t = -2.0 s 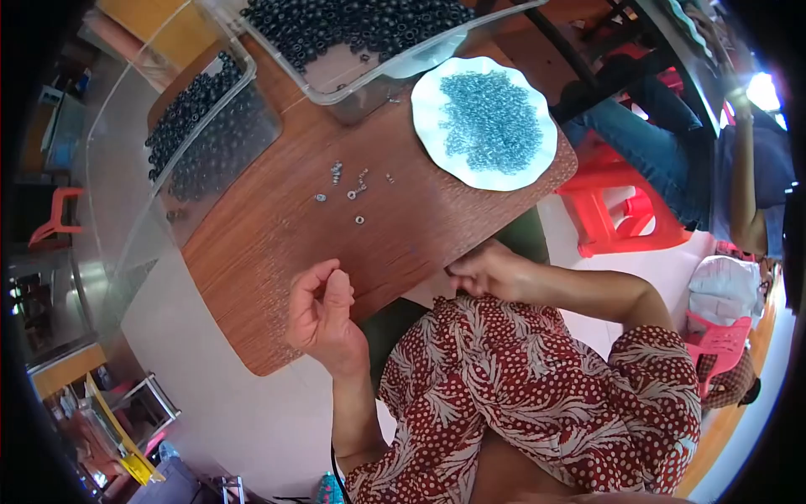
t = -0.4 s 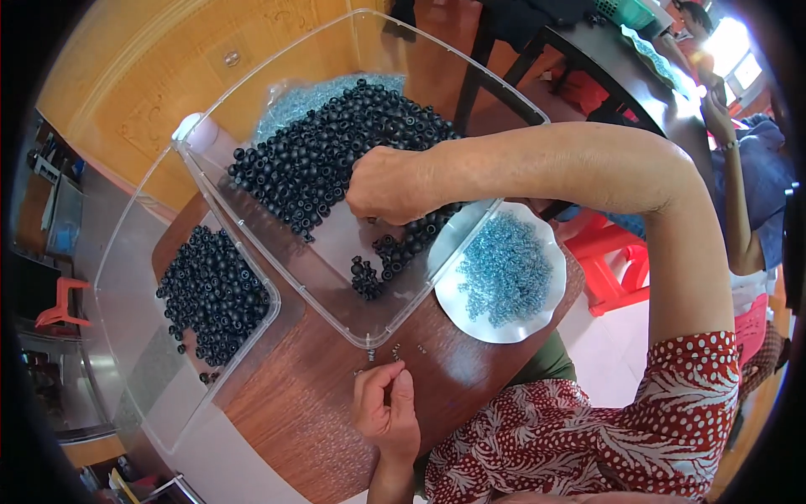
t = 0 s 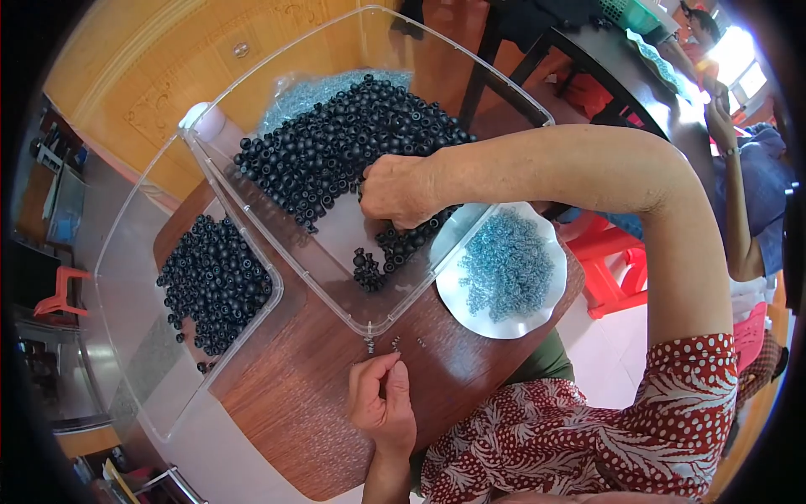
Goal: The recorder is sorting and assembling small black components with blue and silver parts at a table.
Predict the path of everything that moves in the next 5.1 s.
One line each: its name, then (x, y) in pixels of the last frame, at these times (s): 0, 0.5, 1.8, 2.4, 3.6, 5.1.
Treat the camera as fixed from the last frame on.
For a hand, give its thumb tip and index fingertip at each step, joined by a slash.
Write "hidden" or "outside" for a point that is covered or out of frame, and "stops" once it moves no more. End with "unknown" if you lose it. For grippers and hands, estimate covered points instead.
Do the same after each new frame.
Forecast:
large black bead: hidden (358, 221) (418, 408) (396, 397) (383, 400) (417, 407)
left hand: (398, 364)/(394, 359) (392, 364)/(388, 358) (415, 414)/(410, 395) (388, 404)/(398, 393) (376, 406)/(381, 397) (416, 415)/(413, 396)
right hand: (397, 222)/(391, 212) (392, 238)/(369, 225) (438, 404)/(434, 398) (427, 429)/(426, 425) (429, 268)/(426, 258) (439, 411)/(431, 408)

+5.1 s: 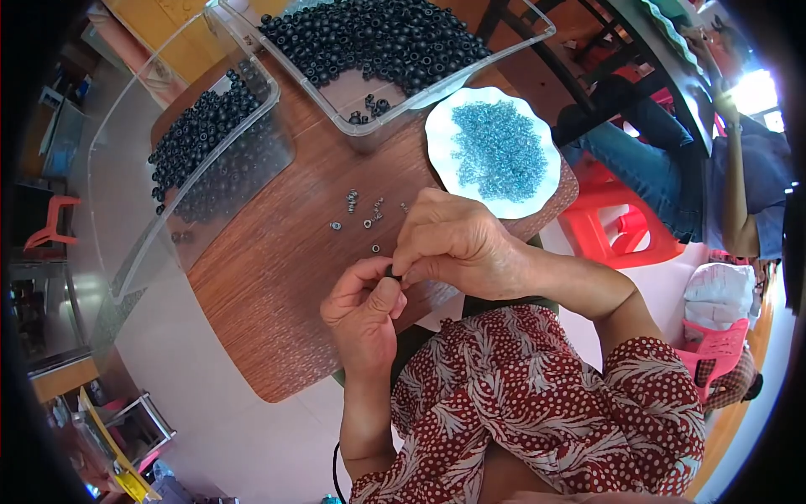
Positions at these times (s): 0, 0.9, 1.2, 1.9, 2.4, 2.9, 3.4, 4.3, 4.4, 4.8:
large black bead: (392, 272) (337, 262) (334, 260) (361, 246) (371, 261) (393, 275) (404, 276) (415, 278) (416, 279) (426, 283)
small silver-blue ring: hidden (337, 262) (334, 260) (363, 243) (372, 261) (396, 276) hidden hidden hidden hidden
small black cap: hidden hidden hidden hidden (416, 264) (420, 263) (419, 272) (424, 277) (425, 278) hidden
left hand: (389, 279)/(388, 262) (325, 267)/(340, 256) (321, 265)/(339, 255) (349, 255)/(368, 237) (359, 265)/(372, 252) (386, 283)/(393, 264) (395, 283)/(402, 266) (416, 283)/(412, 267) (418, 282)/(412, 269) (428, 287)/(425, 274)
right hand: (415, 277)/(407, 265) (438, 222)/(433, 211) (432, 236)/(424, 224) (412, 284)/(391, 268) (424, 279)/(407, 261) (435, 269)/(423, 256) (428, 275)/(424, 263) (434, 284)/(427, 271) (434, 284)/(428, 269) (443, 292)/(428, 268)

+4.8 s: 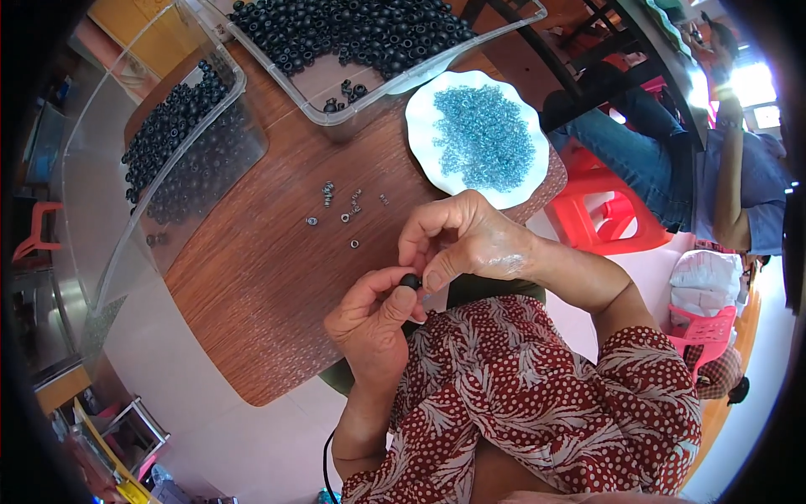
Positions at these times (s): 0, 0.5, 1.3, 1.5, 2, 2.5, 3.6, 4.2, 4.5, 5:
large black bead: (409, 281) (413, 290) (114, 181) hidden hidden hidden hidden hidden hidden hidden
large black bead: hidden hidden hidden hidden hidden hidden (370, 188) (363, 253) (359, 251) (344, 241)
left hand: (411, 285)/(408, 272) (413, 296)/(412, 284) (123, 185)/(102, 175) (137, 181)/(101, 164) (307, 210)/(298, 192) (285, 217)/(277, 204) (355, 223)/(344, 197) (349, 261)/(349, 234) (347, 255)/(353, 230) (333, 251)/(344, 233)
right hand: (427, 290)/(410, 266) (427, 296)/(416, 281) (469, 96)/(474, 80) (407, 20)/(403, 10) (344, 73)/(337, 65) (333, 91)/(329, 96) (386, 204)/(378, 166) (386, 257)/(374, 241) (383, 254)/(361, 233) (393, 78)/(389, 52)

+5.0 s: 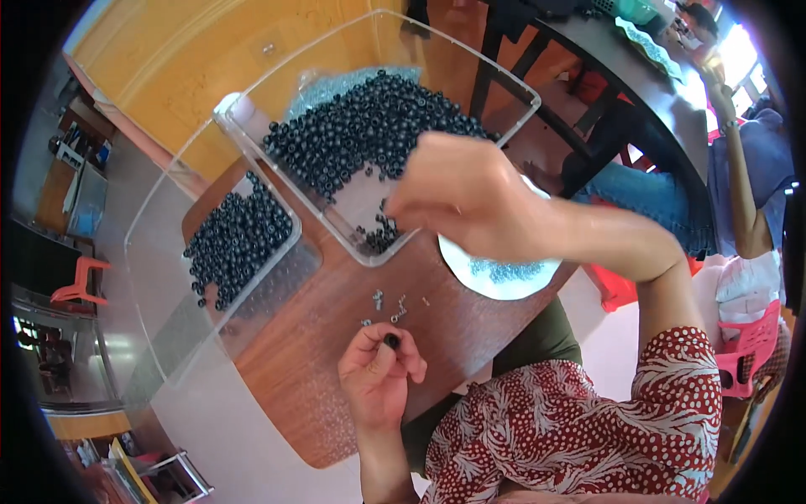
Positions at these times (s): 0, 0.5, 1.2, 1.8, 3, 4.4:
large black bead: (392, 340) (382, 330) (360, 327) (393, 333) (395, 330) (417, 348)
small silver-blue ring: hidden hidden hidden (407, 333) (396, 330) (420, 348)
small black cap: hidden hidden hidden hidden (380, 171) (435, 344)
left hand: (384, 350)/(392, 333) (372, 334)/(381, 322) (356, 330)/(359, 319) (389, 337)/(391, 324) (388, 339)/(397, 323) (410, 354)/(419, 336)
right hand: (413, 221)/(405, 204) (385, 193)/(381, 189) (444, 312)/(439, 300) (425, 332)/(426, 323) (387, 183)/(391, 170) (447, 348)/(438, 339)

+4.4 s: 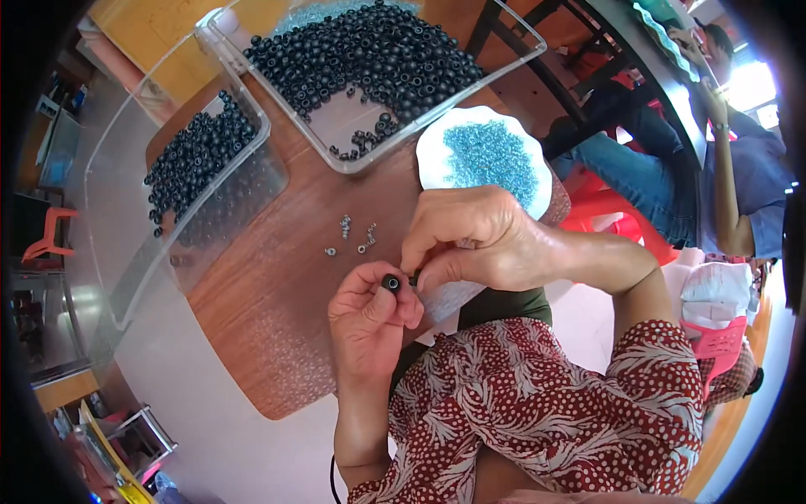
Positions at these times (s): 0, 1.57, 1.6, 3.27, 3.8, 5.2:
large black bead: (390, 283) (431, 298) (431, 299) hidden hidden hidden
small black cap: (414, 277) (441, 298) (441, 298) hidden hidden hidden
left hand: (382, 290)/(392, 271) (429, 304)/(428, 289) (430, 305)/(429, 289) (163, 193)/(136, 181) (343, 251)/(329, 232) (369, 273)/(367, 249)
right hand: (427, 284)/(419, 271) (443, 300)/(436, 281) (443, 300)/(434, 280) (410, 258)/(400, 245) (370, 63)/(363, 66) (404, 277)/(380, 252)

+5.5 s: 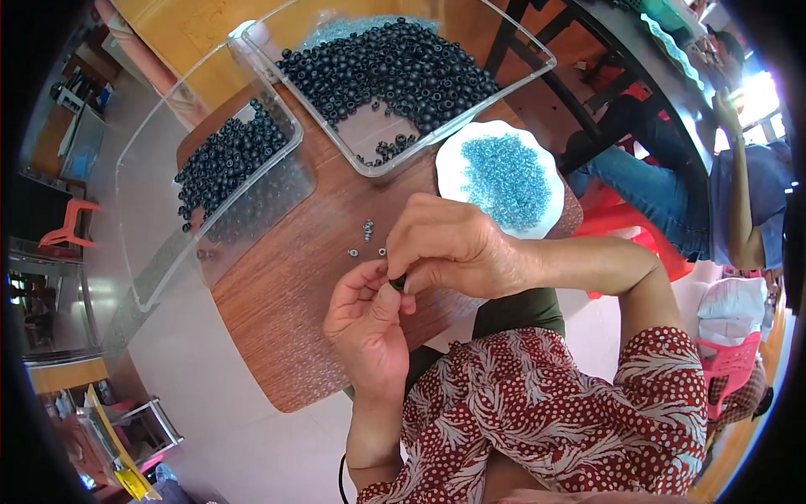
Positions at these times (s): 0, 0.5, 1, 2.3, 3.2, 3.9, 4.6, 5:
large black bead: (398, 282) (409, 292) (409, 312) (387, 312) (381, 274) (376, 261) (408, 283) (423, 291)
small silver-blue ring: (389, 273) (389, 273) (389, 273) (393, 314) (382, 272) (378, 260) (411, 283) (426, 292)
left hand: (387, 286)/(380, 263) (392, 296)/(405, 276) (395, 316)/(405, 301) (379, 317)/(384, 303) (379, 282)/(385, 267) (370, 265)/(377, 254) (399, 287)/(407, 273) (415, 296)/(421, 281)
right hand: (413, 291)/(401, 272) (422, 298)/(405, 281) (420, 317)/(407, 302) (404, 318)/(402, 305) (438, 135)/(435, 124) (391, 135)/(394, 130) (448, 283)/(442, 270) (449, 302)/(444, 283)

